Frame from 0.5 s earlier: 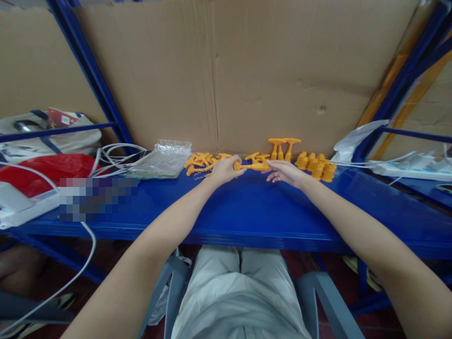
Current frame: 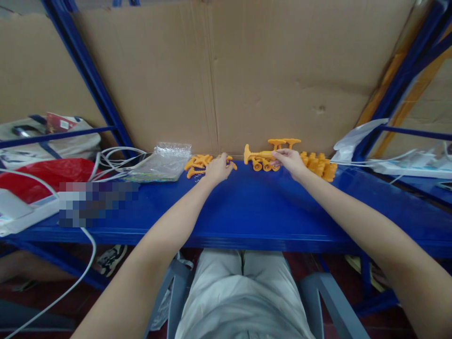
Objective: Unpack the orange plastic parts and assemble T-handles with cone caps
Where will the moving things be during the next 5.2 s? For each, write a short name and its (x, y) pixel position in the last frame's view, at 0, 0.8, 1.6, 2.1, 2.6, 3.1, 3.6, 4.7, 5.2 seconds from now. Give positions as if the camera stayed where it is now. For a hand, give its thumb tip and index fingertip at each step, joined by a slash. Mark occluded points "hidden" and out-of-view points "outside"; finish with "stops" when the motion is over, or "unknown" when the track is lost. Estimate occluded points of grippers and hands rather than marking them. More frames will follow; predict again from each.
orange T-handle corkscrew with cap: (262, 155) (249, 157) (247, 159) stops
orange T-handle with metal screw: (230, 166) (227, 173) (229, 175) (232, 177) (232, 177) (233, 179) (238, 178) (243, 179) (242, 176)
orange cone cap: (319, 170) (319, 170) (319, 170) (319, 170) (319, 170) (311, 176) (279, 176) (270, 175) (267, 173)
left hand: (231, 164)/(227, 158) (225, 176)/(229, 176) (226, 174)/(234, 174) (229, 177)/(237, 177) (227, 181)/(234, 176) (237, 178)/(235, 174) (232, 181)/(245, 173) (237, 181)/(237, 181) (236, 179)/(236, 176)
right hand: (269, 152)/(270, 153) (252, 161)/(250, 159) (247, 166)/(246, 165) (289, 157)/(290, 157) (320, 156)/(324, 154) (302, 166)/(305, 166) (274, 175)/(278, 177) (274, 179)/(267, 174) (270, 177)/(263, 170)

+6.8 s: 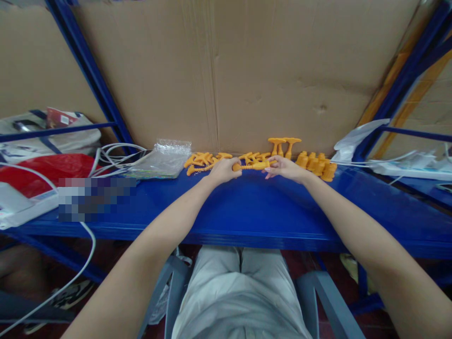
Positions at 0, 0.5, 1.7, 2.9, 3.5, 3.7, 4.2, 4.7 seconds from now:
right hand: (261, 169)/(263, 163) (262, 157)/(266, 171) (260, 159)/(266, 171) (261, 157)/(266, 172) (260, 167)/(262, 166) (260, 162)/(265, 171) (262, 155)/(266, 174) (261, 161)/(260, 167)

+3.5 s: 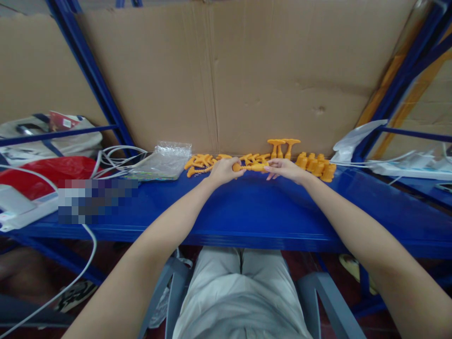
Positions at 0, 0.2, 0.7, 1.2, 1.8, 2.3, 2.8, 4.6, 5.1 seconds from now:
orange T-handle with metal screw: (243, 168) (243, 168) (243, 168) (243, 168) (252, 154) (245, 152) (238, 159) stops
orange cone cap: (259, 167) (259, 167) (260, 168) (260, 168) (269, 155) (256, 153) hidden (242, 166) (242, 166)
orange T-handle with metal screw: hidden hidden hidden hidden hidden hidden (220, 169) (231, 163) (229, 165)
left hand: (243, 170)/(239, 166) (243, 170)/(240, 166) (243, 170)/(240, 165) (243, 170)/(240, 165) (221, 170)/(221, 165) (219, 173)/(222, 168) (217, 172)/(218, 165) (231, 154)/(234, 150) (227, 156)/(229, 152)
right hand: (260, 168)/(262, 167) (259, 163)/(264, 172) (262, 156)/(265, 175) (261, 162)/(260, 168) (268, 157)/(270, 155) (252, 156)/(255, 152) (243, 160)/(240, 160) (310, 168)/(317, 164) unknown

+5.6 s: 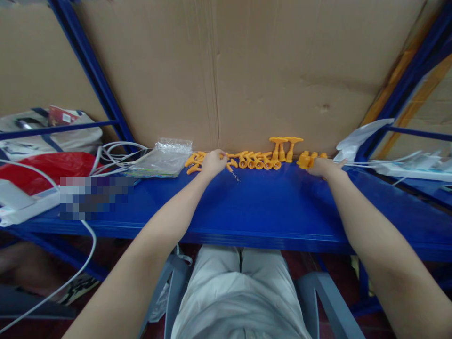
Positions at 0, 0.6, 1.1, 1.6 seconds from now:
orange T-handle with metal screw: (230, 167) (236, 174) (241, 174) (244, 173)
orange cone cap: hidden hidden (311, 173) (296, 172)
left hand: (224, 157)/(225, 155) (233, 164)/(228, 173) (238, 164)/(231, 174) (239, 166)/(234, 170)
right hand: (300, 163)/(308, 157) (300, 165)/(307, 158) (303, 164)/(310, 161) (293, 168)/(295, 167)

